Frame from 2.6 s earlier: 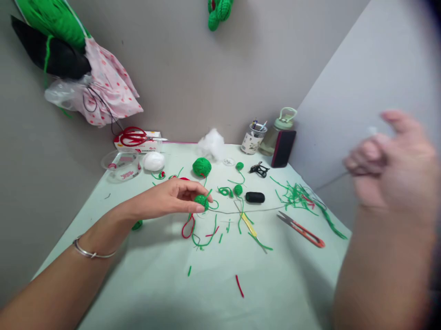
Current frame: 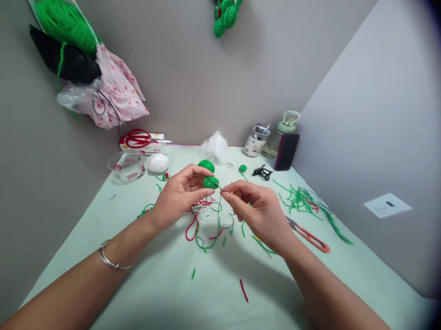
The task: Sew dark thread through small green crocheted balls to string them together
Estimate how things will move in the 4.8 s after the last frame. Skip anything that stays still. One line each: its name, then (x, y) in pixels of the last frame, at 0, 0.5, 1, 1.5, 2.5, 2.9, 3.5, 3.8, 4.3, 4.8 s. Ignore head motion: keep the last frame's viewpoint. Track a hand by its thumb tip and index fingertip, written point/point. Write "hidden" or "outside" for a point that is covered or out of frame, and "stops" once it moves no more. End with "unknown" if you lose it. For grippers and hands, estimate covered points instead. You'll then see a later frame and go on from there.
small green crocheted ball: (211, 183) (211, 184) (213, 185) (218, 189) (224, 203) (204, 177) (214, 191) (215, 192) (207, 231) (212, 245)
needle with dark thread: (220, 193) (220, 194) (221, 196) (225, 190) (249, 186) (303, 165) (221, 195) (223, 199) (252, 216) (236, 218)
left hand: (217, 190)/(213, 178) (216, 191)/(211, 179) (220, 190)/(209, 183) (221, 193)/(217, 185) (228, 206)/(229, 197) (206, 173)/(214, 172) (218, 184)/(225, 182) (217, 185)/(225, 182) (214, 223)/(218, 219) (215, 236)/(220, 235)
right hand: (223, 194)/(221, 200) (221, 197)/(220, 206) (220, 191)/(221, 200) (223, 192)/(226, 190) (261, 161)/(259, 168) (364, 138)/(378, 142) (222, 195)/(220, 193) (215, 205)/(218, 204) (268, 199)/(263, 202) (253, 202)/(249, 206)

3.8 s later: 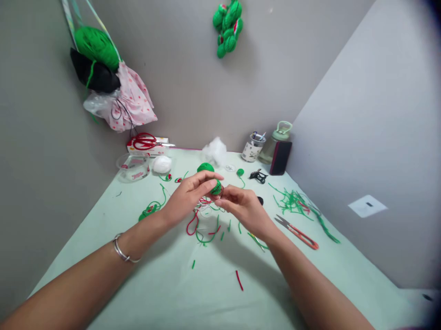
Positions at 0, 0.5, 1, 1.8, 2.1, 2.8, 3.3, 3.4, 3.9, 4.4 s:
small green crocheted ball: (216, 188) (208, 222) (211, 237) (213, 239) (211, 240) (212, 238) (212, 238) (212, 237) (214, 240) (213, 241)
needle with dark thread: (222, 194) (247, 211) (233, 213) (232, 215) (231, 216) (233, 214) stops
left hand: (218, 181)/(224, 180) (214, 214)/(217, 212) (215, 228)/(218, 229) (216, 233)/(220, 232) (216, 232)/(219, 232) (216, 231)/(218, 229) (217, 231)/(218, 229) (217, 232)/(218, 229) (219, 234)/(219, 231) (219, 235)/(220, 232)
right hand: (215, 199)/(218, 199) (260, 195)/(256, 199) (248, 198)/(245, 203) (243, 201)/(241, 204) stops

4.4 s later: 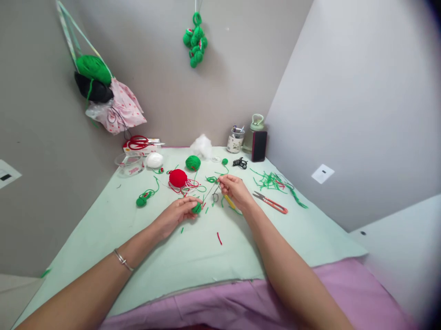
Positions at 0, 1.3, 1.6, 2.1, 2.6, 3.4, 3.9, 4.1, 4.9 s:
small green crocheted ball: (196, 208) (195, 200) (196, 201) (193, 200) (192, 201) (195, 205) stops
needle with dark thread: (213, 188) (225, 192) (207, 202) (200, 216) stops
left hand: (200, 202)/(202, 203) (194, 199)/(198, 193) (196, 204)/(199, 196) (194, 205)/(194, 195) (195, 208)/(195, 197) (196, 210)/(199, 199) stops
right hand: (217, 176)/(220, 182) (239, 174)/(236, 165) (211, 193)/(211, 197) (203, 205)/(199, 209) stops

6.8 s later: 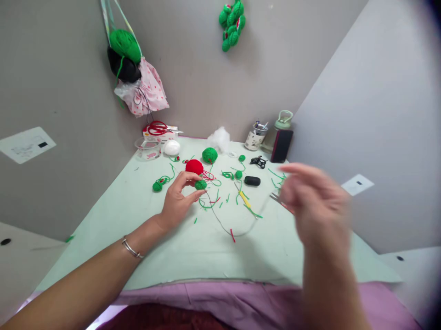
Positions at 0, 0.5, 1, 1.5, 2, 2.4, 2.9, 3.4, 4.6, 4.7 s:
small green crocheted ball: (201, 184) (223, 192) (217, 196) (209, 190) (211, 194) (208, 187) (205, 184) (206, 186) stops
needle with dark thread: hidden (222, 216) (221, 218) (222, 214) (224, 207) (218, 211) (220, 208) (216, 209) (213, 209) (213, 209)
left hand: (205, 189)/(201, 181) (211, 195)/(210, 195) (216, 203)/(217, 189) (210, 196)/(211, 185) (209, 202)/(211, 184) (210, 193)/(210, 182) (207, 187)/(204, 179) (209, 190)/(205, 181) (210, 191)/(205, 187) (210, 190)/(205, 186)

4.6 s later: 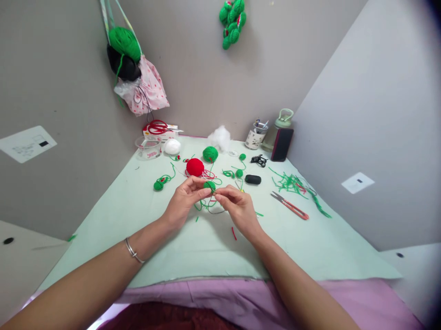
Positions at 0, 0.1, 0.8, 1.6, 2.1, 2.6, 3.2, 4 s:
small green crocheted ball: (209, 187) (208, 186) (209, 188) (207, 191) (213, 201) (211, 196) (208, 189) (207, 187)
needle with dark thread: (214, 207) (214, 207) (214, 208) (212, 208) (231, 188) (222, 194) (212, 201) (229, 202)
left hand: (211, 189)/(206, 186) (211, 189)/(206, 185) (212, 190)/(207, 187) (212, 193)/(208, 187) (214, 206)/(218, 199) (214, 204)/(216, 194) (210, 193)/(212, 183) (207, 187)/(212, 181)
right hand: (215, 195)/(213, 196) (215, 195)/(212, 196) (213, 194)/(214, 199) (213, 195)/(217, 193) (240, 174)/(241, 177) unknown

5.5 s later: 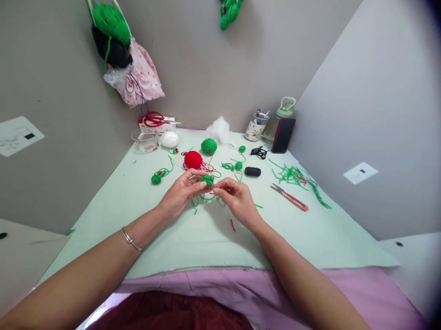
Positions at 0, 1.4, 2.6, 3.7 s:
small green crocheted ball: (207, 182) (211, 194) (208, 187) (208, 186)
needle with dark thread: (216, 196) (230, 182) (225, 189) (218, 193)
left hand: (208, 182)/(207, 176) (216, 197)/(215, 192) (211, 187)/(212, 185) (212, 193)/(213, 182)
right hand: (213, 188)/(215, 193) (242, 163)/(243, 166) (239, 171)/(238, 174) (221, 191)/(220, 196)

